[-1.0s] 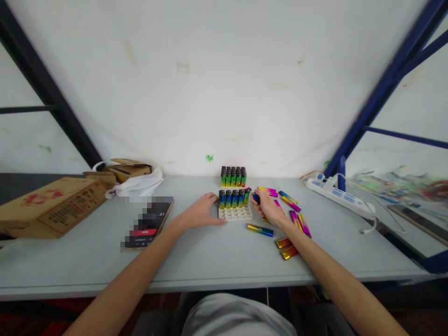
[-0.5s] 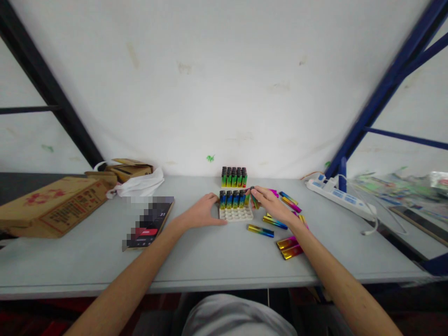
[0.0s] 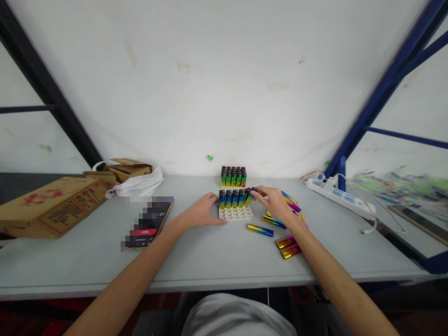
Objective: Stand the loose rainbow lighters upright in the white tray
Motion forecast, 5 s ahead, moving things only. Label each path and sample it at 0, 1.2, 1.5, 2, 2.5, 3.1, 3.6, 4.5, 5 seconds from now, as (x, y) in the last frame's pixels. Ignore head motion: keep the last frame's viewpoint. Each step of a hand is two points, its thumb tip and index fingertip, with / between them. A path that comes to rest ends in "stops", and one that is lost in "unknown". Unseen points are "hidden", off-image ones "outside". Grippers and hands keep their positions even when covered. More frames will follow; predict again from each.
blue-yellow lighter: (289, 197) (284, 192) (282, 182) (268, 191) (264, 193) (265, 193) (261, 190) (230, 203) (228, 203)
right hand: (252, 193)/(254, 200) (283, 193)/(283, 193) (279, 178)/(278, 178) (260, 187)/(267, 199) (256, 190)/(262, 199) (258, 191)/(263, 199) (254, 189)/(258, 198) (234, 204)/(238, 210) (229, 206)/(235, 208)

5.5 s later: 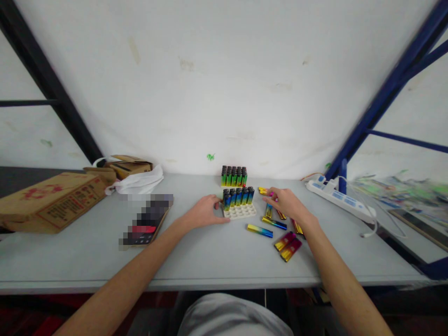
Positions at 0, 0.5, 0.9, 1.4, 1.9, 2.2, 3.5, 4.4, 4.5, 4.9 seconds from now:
blue-yellow lighter: (268, 211) (263, 196) (261, 194) (263, 197) (263, 197) (261, 196) (260, 198) (240, 201) (237, 200) (234, 200)
right hand: (265, 199)/(267, 197) (258, 197)/(259, 199) (255, 192)/(259, 200) (257, 195)/(263, 203) (257, 197)/(263, 203) (254, 193)/(262, 202) (253, 198)/(256, 203) (237, 204)/(242, 208) stops

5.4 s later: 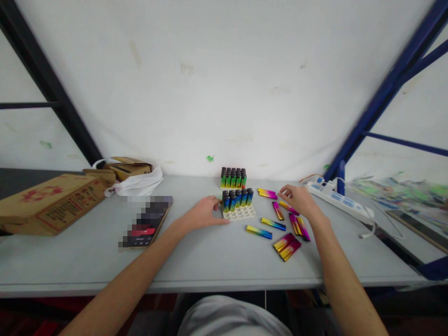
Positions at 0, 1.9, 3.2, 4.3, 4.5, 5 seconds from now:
blue-yellow lighter: (273, 223) (261, 195) (256, 199) (255, 200) (254, 199) (251, 199)
right hand: (280, 193)/(280, 194) (256, 192)/(257, 202) (247, 196)/(257, 208) (246, 198)/(253, 208) (247, 198)/(248, 204) (246, 199)/(252, 207)

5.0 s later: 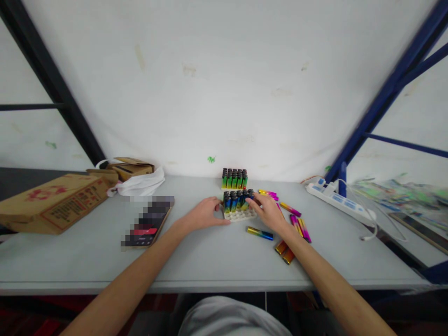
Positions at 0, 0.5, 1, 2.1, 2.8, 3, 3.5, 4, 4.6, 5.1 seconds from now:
blue-yellow lighter: (252, 200) (243, 201) (240, 202) stops
blue-yellow lighter: (260, 232) (260, 232) (260, 232) (253, 210) (252, 205) (255, 200) stops
right hand: (247, 200)/(253, 208) (242, 205)/(246, 208) (242, 209)/(246, 212) (250, 206)/(245, 207) (252, 197)/(251, 207) (251, 196)/(252, 205) (250, 200)/(258, 210) stops

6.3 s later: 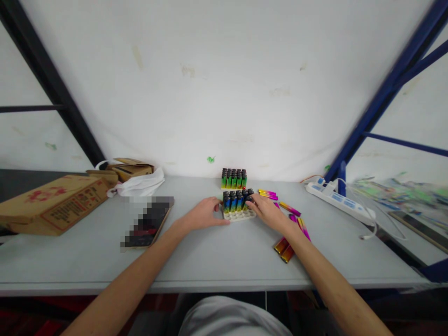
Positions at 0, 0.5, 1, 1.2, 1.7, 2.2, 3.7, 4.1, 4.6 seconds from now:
pink-gold lighter: (304, 228) (304, 228) (304, 228) (303, 227) (289, 199) (263, 185) (252, 200) stops
right hand: (247, 203)/(249, 206) (261, 193)/(264, 200) (295, 209)/(296, 210) (300, 222)/(300, 217) (287, 200)/(283, 196) (261, 181)/(256, 184) (249, 191)/(252, 205) stops

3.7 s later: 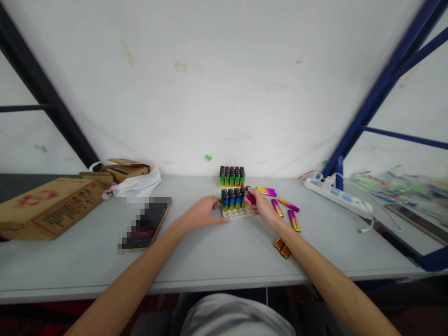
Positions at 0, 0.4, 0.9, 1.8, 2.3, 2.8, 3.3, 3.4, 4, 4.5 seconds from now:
pink-gold lighter: (251, 198) (250, 198) (251, 198) (233, 209) (227, 208) stops
left hand: (229, 221)/(220, 211) (230, 221)/(220, 211) (229, 221)/(220, 211) (229, 221)/(221, 210) (229, 221)/(221, 208) (128, 244)/(110, 244) (142, 238)/(112, 245) (143, 238)/(111, 246) (194, 223)/(187, 218) (229, 227)/(222, 201)
right hand: (247, 189)/(251, 203) (247, 191)/(251, 203) (247, 189)/(250, 202) (230, 206)/(235, 206) (224, 207)/(229, 209) (225, 205)/(233, 211) (230, 201)/(236, 211) (230, 201)/(237, 210) (264, 212)/(264, 208) (283, 243)/(275, 236)

